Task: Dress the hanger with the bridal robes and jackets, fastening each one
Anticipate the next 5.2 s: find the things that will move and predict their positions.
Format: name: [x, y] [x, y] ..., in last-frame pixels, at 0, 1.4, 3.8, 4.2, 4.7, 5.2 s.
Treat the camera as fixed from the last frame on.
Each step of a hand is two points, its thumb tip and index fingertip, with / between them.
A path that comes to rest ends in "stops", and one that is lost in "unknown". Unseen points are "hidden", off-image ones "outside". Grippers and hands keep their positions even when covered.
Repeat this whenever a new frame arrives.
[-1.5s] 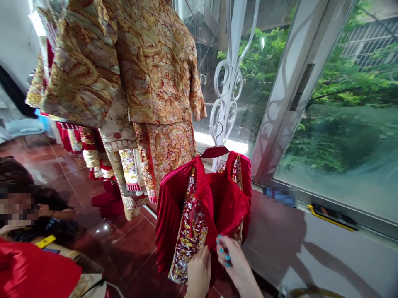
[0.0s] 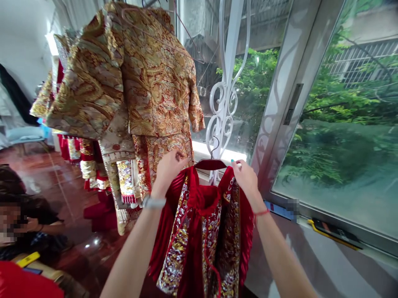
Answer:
red embroidered bridal robe: [203, 228] [200, 216] [199, 239] [198, 237] [196, 229] [201, 231]
left hand: [187, 162]/[184, 164] [179, 151]/[178, 154] [164, 179]/[164, 179] [167, 217]/[159, 186] [184, 176]/[176, 174] [210, 224]/[204, 216]
right hand: [234, 165]/[235, 168] [238, 159]/[234, 160] [201, 197]/[205, 205] [205, 201]/[207, 207] [212, 182]/[217, 187] [205, 198]/[211, 205]

